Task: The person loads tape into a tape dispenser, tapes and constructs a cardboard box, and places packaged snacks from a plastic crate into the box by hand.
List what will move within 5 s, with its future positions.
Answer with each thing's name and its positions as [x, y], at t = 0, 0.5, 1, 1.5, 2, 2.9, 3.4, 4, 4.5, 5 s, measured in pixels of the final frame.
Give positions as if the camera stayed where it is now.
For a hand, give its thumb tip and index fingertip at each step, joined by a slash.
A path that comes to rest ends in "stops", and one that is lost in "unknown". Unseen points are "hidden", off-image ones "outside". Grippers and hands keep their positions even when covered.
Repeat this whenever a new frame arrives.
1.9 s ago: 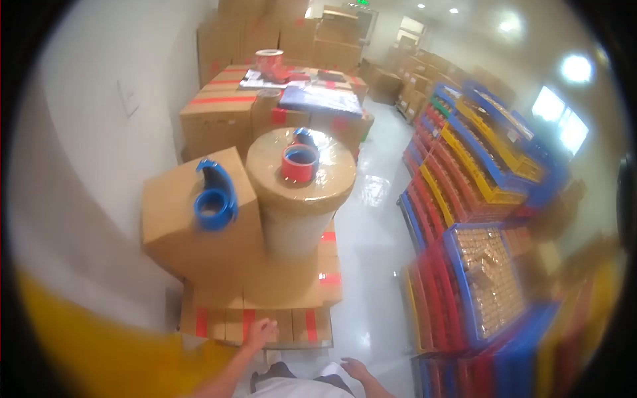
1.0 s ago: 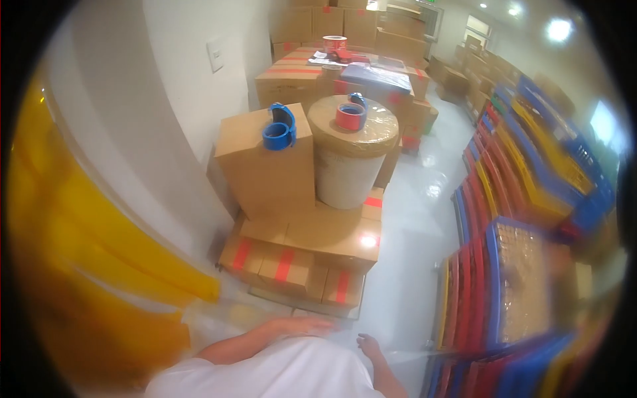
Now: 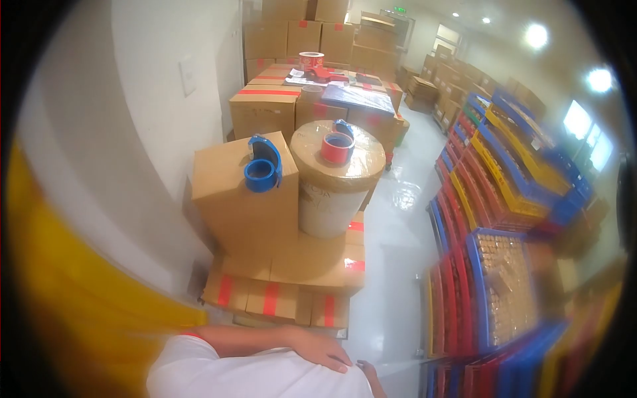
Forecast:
blue tape dispenser: [264, 167] [265, 158] [262, 162] [430, 315] [454, 327] [437, 217] [425, 192] [425, 169] [419, 147] [436, 139]
thin brown tape roll: [312, 94] [312, 94] [312, 94] [312, 94] [312, 94] [312, 94] [310, 91] [326, 56] [390, 46] [417, 100]
left hand: [342, 371]/[351, 363] [278, 179]/[276, 147] [270, 178]/[271, 165] [429, 333]/[447, 325] [448, 345]/[457, 326] [443, 200]/[440, 186] [349, 84]/[340, 81] [361, 49]/[352, 49] [410, 49]/[406, 46] [429, 94]/[428, 94]
right hand: [355, 364]/[357, 361] [349, 364]/[353, 360] [355, 362]/[356, 358] [444, 320]/[428, 313] [461, 330]/[466, 323] [445, 216]/[444, 213] [435, 186]/[430, 186] [431, 164]/[428, 166] [424, 141]/[422, 144] [441, 134]/[440, 137]

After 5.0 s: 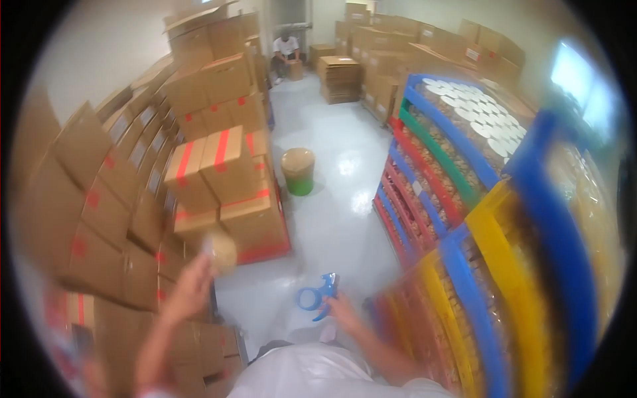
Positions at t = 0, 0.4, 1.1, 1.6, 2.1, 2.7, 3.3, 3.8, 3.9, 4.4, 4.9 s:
blue tape dispenser: [318, 297] [343, 270] [352, 189] [343, 167] [332, 141] [315, 106] [378, 99] [416, 108] [417, 108] [439, 115] [503, 184]
thin brown tape roll: [219, 251] [293, 242] [332, 153] [304, 122] [217, 124] hidden hidden hidden hidden hidden hidden
stack of crates with white-lidded jars: [443, 159] [443, 159] [443, 159] [443, 159] [443, 159] [443, 159] [443, 159] [443, 159] [476, 145] [474, 153] [461, 164]
left hand: [212, 272]/[217, 259] [288, 251]/[290, 248] [328, 155]/[333, 156] [310, 127]/[311, 125] [226, 125]/[223, 120] [300, 111]/[299, 110] [363, 102]/[366, 97] [406, 78]/[409, 70] [412, 75]/[416, 70] [413, 79]/[417, 71] [413, 79]/[411, 82]
right hand: [324, 298]/[326, 292] [351, 268]/[349, 269] [361, 185]/[359, 190] [349, 161]/[345, 165] [336, 133]/[333, 139] [322, 103]/[323, 106] [374, 97]/[386, 99] [410, 104]/[423, 111] [412, 104]/[426, 112] [435, 110]/[447, 121] [501, 177]/[507, 189]

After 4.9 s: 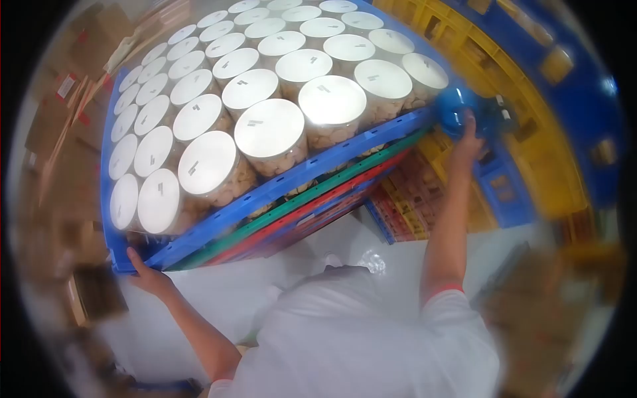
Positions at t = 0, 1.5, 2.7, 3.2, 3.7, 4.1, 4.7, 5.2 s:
blue tape dispenser: [470, 112] hidden hidden hidden [450, 53] [434, 45] [427, 79] [437, 75]
stack of crates with white-lidded jars: [264, 134] [267, 127] [243, 136] [244, 146] [242, 127] [239, 115] [255, 127] [255, 127]
left hand: [129, 248]/[129, 245] [131, 249]/[131, 243] [138, 262]/[141, 259] [176, 262]/[149, 297] [324, 149]/[283, 170] [382, 116]/[348, 116] [392, 153]/[374, 163] [448, 79]/[438, 79]
right hand: [468, 112]/[467, 106] [424, 47]/[428, 41] [404, 2]/outside [441, 42]/[430, 31] [440, 50]/[431, 40] [438, 53]/[428, 40] [427, 88]/[420, 85] [437, 81]/[432, 84]

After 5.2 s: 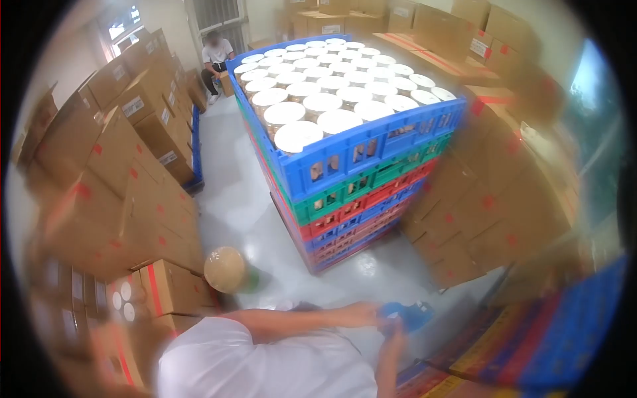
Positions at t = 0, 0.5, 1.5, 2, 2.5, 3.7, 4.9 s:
blue tape dispenser: [403, 316] [450, 308] [545, 267] [559, 262] [561, 261] [513, 220] [372, 267]
thick brown tape roll: hidden hidden [560, 276] [560, 276] [560, 276] [495, 196] [305, 298]
left hand: [384, 322]/[390, 313] [438, 309]/[440, 302] [577, 224]/[580, 216] [580, 225]/[575, 216] [577, 221]/[577, 215] [484, 191]/[491, 175] [295, 307]/[293, 293]
right hand: [397, 321]/[395, 317] [450, 311]/[449, 308] [545, 267]/[543, 269] [559, 264]/[560, 268] [560, 265]/[561, 269] [512, 208]/[491, 211] [383, 278]/[359, 267]

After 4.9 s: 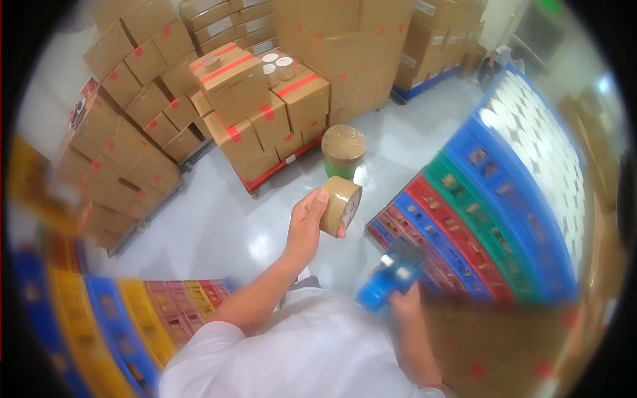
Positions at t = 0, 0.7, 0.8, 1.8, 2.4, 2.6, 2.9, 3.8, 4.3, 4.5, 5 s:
blue tape dispenser: [390, 276] [302, 171] [292, 163] [258, 118] [256, 112] [257, 112] [258, 106] [268, 106] [272, 108] [272, 109] [267, 110]
thick brown tape roll: [339, 206] [213, 109] [213, 104] [201, 54] [207, 55] [204, 49] [202, 50] [205, 54] [206, 60] [202, 56] [199, 54]
left hand: [326, 196]/[340, 194] [216, 109]/[219, 104] [214, 103]/[217, 99] [198, 54]/[205, 54] [198, 53]/[206, 53] [195, 49]/[206, 51] [196, 47]/[206, 50] [197, 52]/[208, 53] [194, 58]/[205, 58] [194, 52]/[205, 54] [193, 51]/[203, 53]
right hand: [380, 290]/[386, 262] [306, 163]/[301, 168] [297, 155]/[292, 161] [259, 111]/[261, 117] [257, 105]/[260, 111] [258, 105]/[260, 110] [260, 99]/[261, 106] [271, 100]/[272, 106] [276, 101]/[275, 108] [276, 103]/[275, 109] [270, 104]/[270, 111]

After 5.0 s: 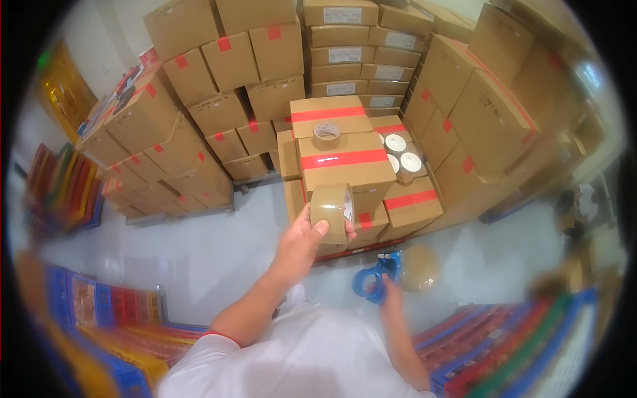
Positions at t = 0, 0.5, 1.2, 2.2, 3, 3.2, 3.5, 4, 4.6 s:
blue tape dispenser: [377, 278] [373, 281] [367, 282] [363, 281] [367, 265] [357, 261] [351, 262] [347, 270] [326, 324]
thick brown tape roll: [331, 214] [335, 220] [331, 231] [335, 244] [332, 303] [322, 299] [317, 294] [298, 276] [312, 304]
left hand: [324, 212]/[338, 202] [329, 222]/[341, 209] [319, 225]/[335, 225] [321, 232]/[339, 239] [331, 294]/[329, 285] [327, 288]/[319, 268] [321, 283]/[314, 270] [295, 262]/[293, 251] [324, 292]/[324, 283]
right hand: [385, 276]/[379, 276] [381, 279]/[376, 279] [375, 279]/[370, 281] [373, 278]/[367, 280] [369, 277]/[359, 276] [363, 270]/[358, 267] [357, 271]/[359, 260] [339, 297]/[351, 276] [330, 294]/[324, 276]

